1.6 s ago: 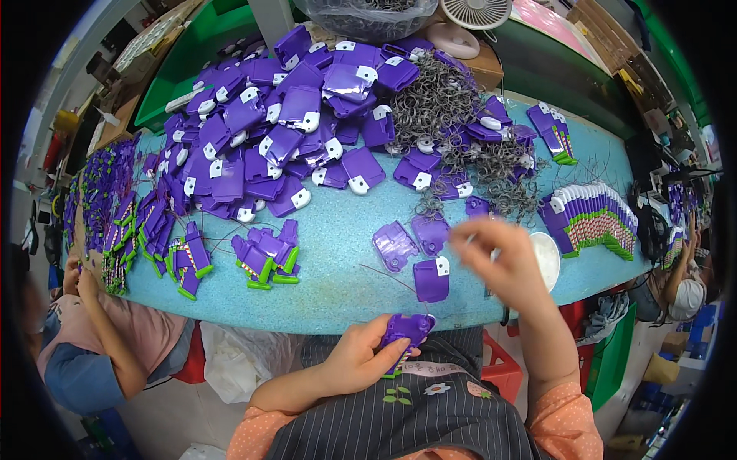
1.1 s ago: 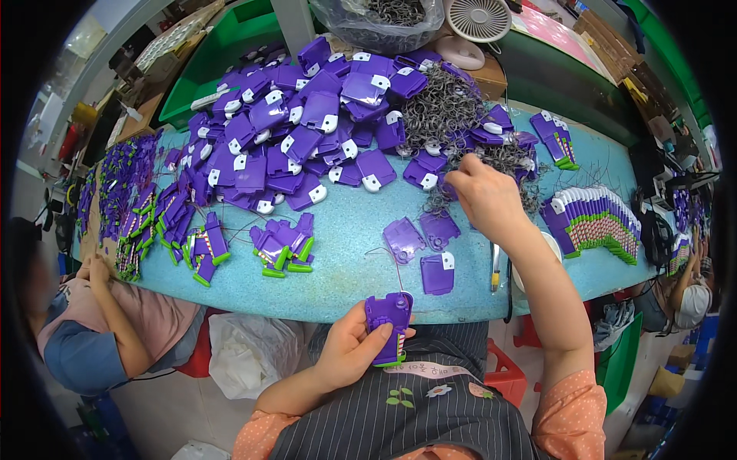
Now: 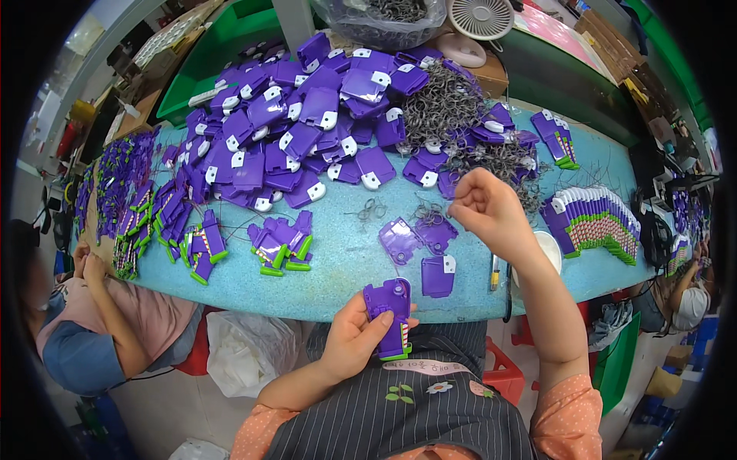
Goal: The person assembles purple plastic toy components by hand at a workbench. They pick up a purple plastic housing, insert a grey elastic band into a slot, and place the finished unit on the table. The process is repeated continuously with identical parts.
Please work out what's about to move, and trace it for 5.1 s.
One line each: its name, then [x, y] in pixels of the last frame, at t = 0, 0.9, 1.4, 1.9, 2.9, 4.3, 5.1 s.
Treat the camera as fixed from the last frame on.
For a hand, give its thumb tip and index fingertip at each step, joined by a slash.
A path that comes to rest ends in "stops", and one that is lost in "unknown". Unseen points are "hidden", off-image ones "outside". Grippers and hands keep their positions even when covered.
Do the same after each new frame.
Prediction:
purple toy wing with green tip and stripes: [389, 319] [417, 320] [436, 336] [428, 354] [398, 338] [421, 356] [418, 317]
purple cover with white corner: [438, 276] [438, 276] [438, 276] [438, 276] [438, 276] [427, 339] [407, 307]
grey wire spring: [449, 210] [543, 283] [458, 320] [446, 332] [404, 309] hidden hidden
left hand: [389, 313]/[396, 291] [415, 320]/[425, 289] [432, 343]/[447, 315] [425, 357]/[439, 331] [397, 339]/[405, 312] [421, 352]/[424, 328] [404, 308]/[407, 295]
right hand: [456, 206]/[454, 201] [550, 292]/[553, 292] [470, 327]/[472, 319] [467, 313]/[458, 316] [442, 292]/[452, 268] [440, 337]/[442, 323] [427, 344]/[432, 333]

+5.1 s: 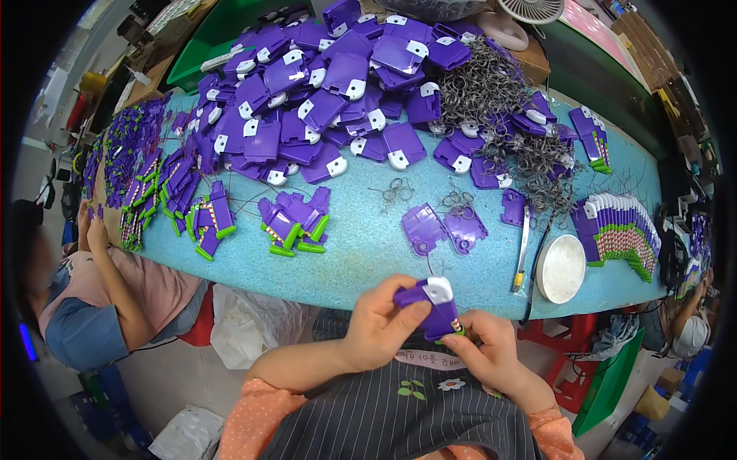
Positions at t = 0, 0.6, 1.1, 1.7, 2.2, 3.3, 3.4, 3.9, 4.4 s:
purple toy wing with green tip and stripes: [435, 313] [448, 325] [586, 133] stops
purple cover with white corner: [426, 301] [453, 324] [583, 119] [587, 124] stops
purple cover with white corner: [403, 145] [403, 145] [408, 148] [451, 312] [450, 300] [462, 273] stops
purple housing half: hidden hidden hidden hidden [424, 285] [370, 248] [360, 249] [404, 301] [398, 297]
purple toy wing with green tip and stripes: hidden hidden hidden hidden hidden [399, 280] [382, 285] [395, 332] [401, 324]
left hand: [423, 304]/[427, 290] [447, 334]/[450, 307] [384, 150]/[407, 134] [438, 308]/[451, 274] [407, 304]/[416, 269] [357, 256]/[380, 237] [351, 260]/[369, 238] [400, 307]/[411, 296] [395, 312]/[407, 286]
right hand: [442, 342]/[448, 331] [458, 336]/[463, 319] [588, 125]/[594, 124] [443, 342]/[466, 267] [442, 323]/[461, 264] [402, 325]/[400, 300] [400, 347]/[391, 324] [441, 269]/[438, 244] [432, 308]/[440, 315]

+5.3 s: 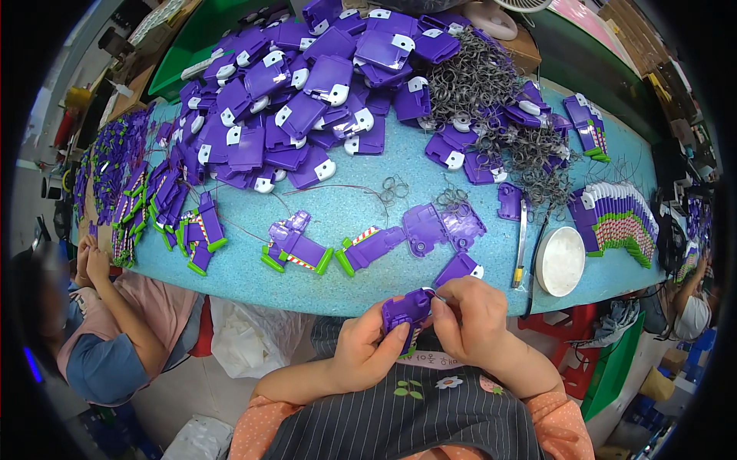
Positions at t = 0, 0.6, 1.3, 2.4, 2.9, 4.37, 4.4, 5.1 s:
purple cover with white corner: [459, 271] [459, 271] [459, 271] [459, 271] [459, 271] [459, 271] [460, 272] [443, 376]
purple housing half: [407, 310] [424, 338] [420, 314] [404, 279] [420, 298] [427, 370] stops
purple toy wing with green tip and stripes: [407, 328] [421, 341] [413, 323] [414, 311] [421, 329] [424, 393] [419, 391] [424, 393]
grey wire spring: hidden hidden hidden [500, 213] [559, 262] [439, 358] [434, 353] hidden
left hand: [407, 326]/[412, 300] [417, 344]/[432, 319] [413, 333]/[415, 301] [407, 293]/[414, 264] [418, 316]/[432, 290] [429, 393]/[439, 363] [425, 385]/[432, 353] [427, 393]/[442, 358]
right hand: [435, 301]/[445, 300] [433, 311]/[442, 300] [437, 320]/[432, 300] [515, 217]/[509, 216] [569, 268]/[574, 267] [469, 289]/[485, 279] [464, 278]/[488, 264] [457, 375]/[456, 357]

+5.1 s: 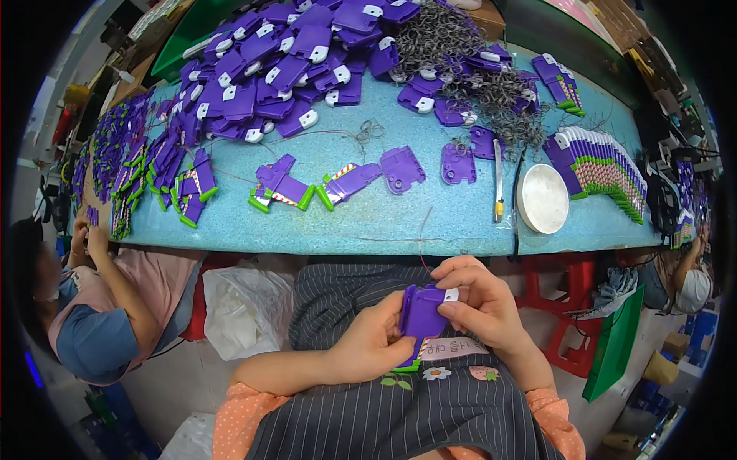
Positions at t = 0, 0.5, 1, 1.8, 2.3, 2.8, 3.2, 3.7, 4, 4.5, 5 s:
purple cover with white corner: [430, 312] [427, 307] [424, 303] [408, 251] [570, 123] [544, 77] [542, 68] stops
purple housing half: [409, 308] [419, 308] [420, 298] [407, 253] [567, 124] [544, 79] hidden hidden hidden hidden hidden
purple toy wing with green tip and stripes: [413, 342] [415, 339] [417, 319] [422, 269] [565, 142] [549, 88] [552, 81] stops
purple toy wing with green tip and stripes: [348, 184] [348, 184] [348, 184] [348, 184] [348, 184] [348, 184] [348, 184] [348, 184] [342, 190] [352, 217] [369, 273]
purple cover with white corner: [311, 44] [311, 44] [311, 44] [311, 44] [311, 44] [353, 84] [438, 234] [395, 226] [430, 180] stops
purple housing half: hidden hidden hidden hidden hidden hidden hidden [372, 226] [287, 189] [356, 213] [383, 251]
left hand: [416, 338]/[429, 298] [423, 325]/[426, 305] [417, 317]/[420, 296] [408, 252]/[408, 236] [355, 80]/[323, 40] [352, 126]/[336, 73] [417, 259]/[416, 227] [358, 240]/[362, 210] [281, 186]/[293, 180] [348, 225]/[366, 219] [373, 256]/[388, 252]
right hand: [445, 310]/[441, 288] [439, 306]/[448, 273] [434, 306]/[447, 296] [437, 287]/[436, 278] [575, 139]/[580, 124] [549, 74]/[559, 69] [444, 282]/[413, 203] [394, 265]/[411, 198] [385, 203]/[364, 172] [369, 245]/[359, 213] [439, 188]/[423, 182]

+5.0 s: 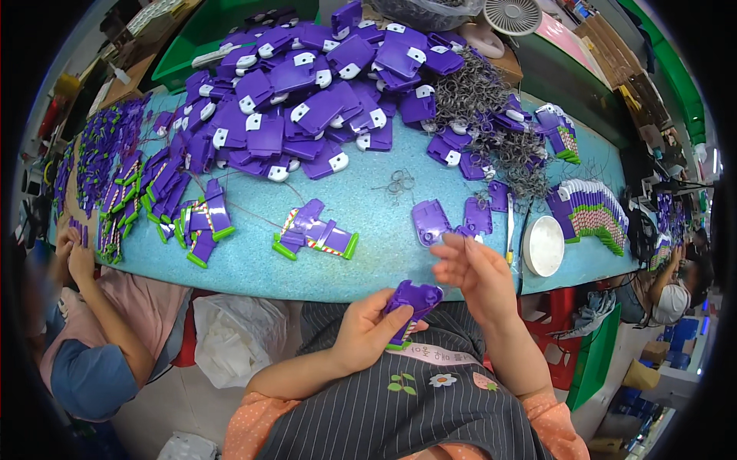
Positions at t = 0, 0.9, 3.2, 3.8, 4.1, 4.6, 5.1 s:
purple toy wing with green tip and stripes: [404, 323] [425, 325] [374, 285] [425, 252] [431, 252] [419, 256] [426, 250]
purple housing half: [415, 301] [431, 308] [355, 260] [415, 220] [420, 217] [420, 222] [431, 245]
grey wire spring: [398, 182] [398, 182] [398, 182] [462, 218] [476, 232] [470, 231] [487, 225]
left hand: [407, 307]/[417, 301] [425, 315]/[445, 280] [363, 276]/[366, 248] [419, 233]/[422, 210] [425, 228]/[429, 210] [417, 225]/[429, 225] [424, 249]/[435, 231]
right hand: [466, 244]/[448, 235] [427, 288]/[426, 270] [422, 177]/[426, 180] [477, 222]/[478, 225] [487, 238]/[489, 242] [483, 234]/[483, 236] [500, 224]/[497, 228]

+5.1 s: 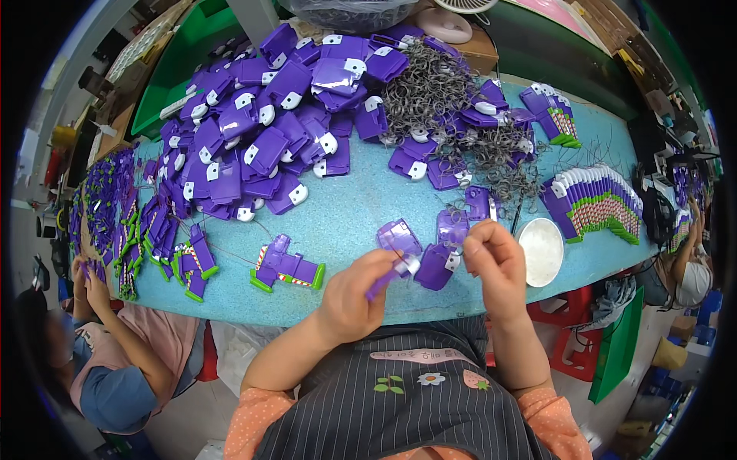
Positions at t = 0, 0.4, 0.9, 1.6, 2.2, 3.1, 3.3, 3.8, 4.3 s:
purple toy wing with green tip and stripes: [385, 279] [370, 259] [401, 283] [366, 261] [416, 329] [439, 360] [408, 361] [404, 358] [405, 365]
purple housing half: [389, 274] [355, 228] [386, 257] [352, 224] [418, 301] [444, 353] [405, 337] [406, 329] [407, 335]
grey wire spring: [451, 246] [452, 247] [436, 259] [533, 239] [546, 267] [462, 355] [417, 328] [418, 316] [419, 322]
left hand: [386, 276]/[388, 261] [365, 243]/[364, 218] [391, 275]/[396, 249] [357, 240]/[366, 223] [417, 322]/[429, 293] [431, 368]/[448, 353] [400, 356]/[420, 328] [404, 357]/[414, 318] [404, 365]/[416, 327]
right hand: [470, 242]/[469, 246] [466, 240]/[460, 246] [456, 256]/[451, 257] [541, 251]/[543, 253] [552, 278]/[552, 279] [469, 344]/[471, 334] [447, 296]/[455, 268] [441, 278]/[455, 244] [443, 270]/[447, 235]

